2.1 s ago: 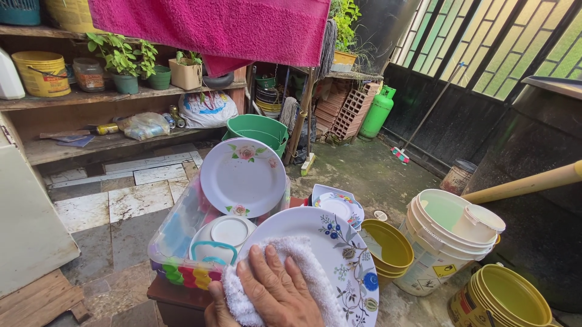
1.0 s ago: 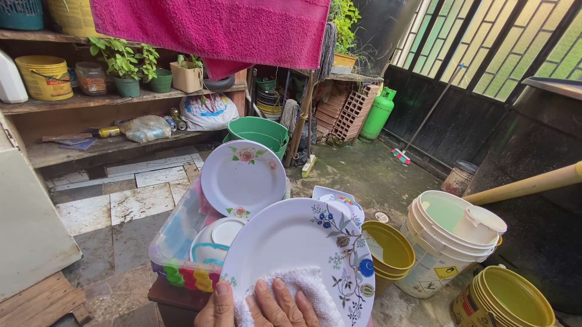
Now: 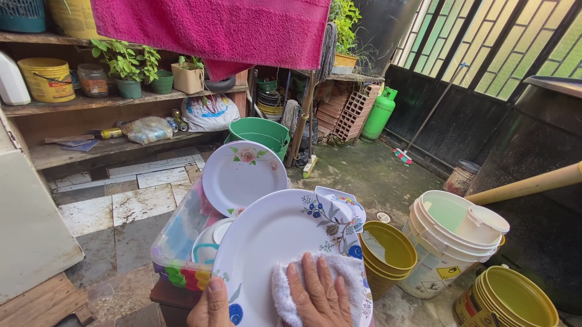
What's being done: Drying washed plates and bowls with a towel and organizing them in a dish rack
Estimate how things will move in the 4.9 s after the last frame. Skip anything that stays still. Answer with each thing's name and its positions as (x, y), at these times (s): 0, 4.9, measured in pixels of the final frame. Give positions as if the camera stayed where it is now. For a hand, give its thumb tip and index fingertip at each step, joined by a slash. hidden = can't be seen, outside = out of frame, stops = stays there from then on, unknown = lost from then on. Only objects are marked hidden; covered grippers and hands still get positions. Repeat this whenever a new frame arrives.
small white towel: (318, 289) (350, 294)
right hand: (276, 316)/(293, 266) (359, 275)/(371, 260)

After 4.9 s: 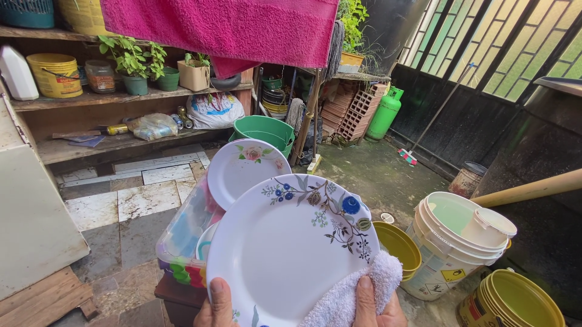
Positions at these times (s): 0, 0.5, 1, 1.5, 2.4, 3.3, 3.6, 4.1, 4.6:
white plate with blue flowers: (293, 257) (294, 259) (293, 256) (295, 253) (271, 235) (262, 205) (261, 198) (260, 187) (262, 176)
small white towel: (355, 295) (356, 298) (355, 299) (353, 292) (332, 271) (315, 253) (313, 246) (312, 237) (313, 229)
right hand: (364, 276)/(377, 261) (366, 279)/(373, 270) (359, 281)/(371, 272) (360, 278)/(367, 266) (338, 240)/(336, 231) (321, 207)/(318, 203) (316, 201)/(314, 194) (312, 190)/(311, 190) (311, 183)/(312, 184)

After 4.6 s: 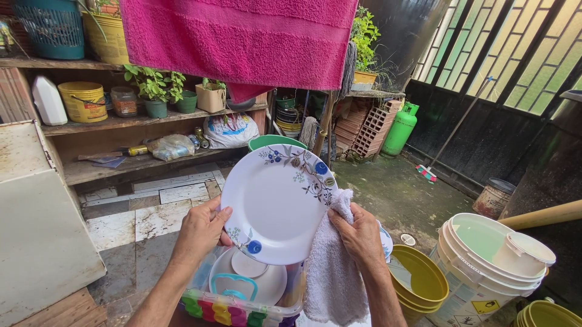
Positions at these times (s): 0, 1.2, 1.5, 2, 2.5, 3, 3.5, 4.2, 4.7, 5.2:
white plate with blue flowers: (279, 204) (271, 190) (269, 188) (268, 190) (266, 196) (263, 200) (263, 202) stops
small white towel: (333, 262) (320, 244) (318, 239) (315, 238) (314, 240) (312, 241) (311, 243) (308, 243) (308, 241) (316, 249)
left hand: (230, 211)/(233, 196) (229, 197)/(229, 189) (227, 195)/(227, 190) (228, 195)/(228, 193) (228, 201)/(226, 197) (225, 205)/(223, 202) stops
right hand: (331, 212)/(331, 213) (312, 199)/(318, 194) (310, 198)/(317, 192) (307, 200)/(313, 192) (305, 204)/(311, 199) (304, 207)/(309, 203) (302, 208)/(309, 206) (303, 212)/(308, 207) (307, 211)/(311, 207) (313, 215)/(318, 212)

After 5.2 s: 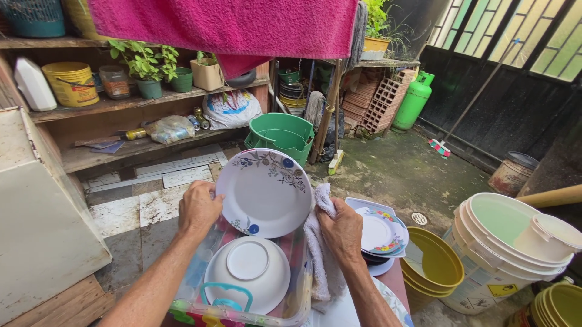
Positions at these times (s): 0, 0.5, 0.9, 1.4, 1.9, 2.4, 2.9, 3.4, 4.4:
small white towel: (321, 245) (347, 257) (371, 286) (371, 300) (375, 317) outside outside outside outside
white plate with blue flowers: (350, 310) (350, 310) (350, 310) (350, 310) (350, 310) (350, 310) (350, 310) outside outside
left hand: (222, 199)/(215, 192) (233, 200)/(221, 186) (293, 307)/(287, 277) (321, 324)/(316, 298) outside/(334, 318) outside outside/(313, 326) outside outside
right hand: (318, 206)/(323, 203) (350, 215)/(356, 209) (367, 239)/(369, 234) (367, 253)/(368, 250) (370, 276)/(372, 279) (386, 311)/(398, 319) outside outside (395, 319)/(410, 310)

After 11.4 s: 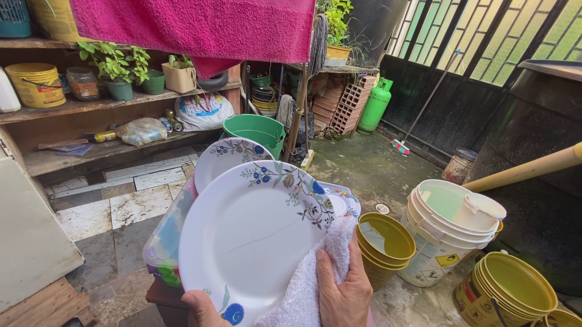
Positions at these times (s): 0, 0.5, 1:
right hand: (322, 253)/(345, 228) (302, 271)/(309, 244) (306, 275)/(311, 253)

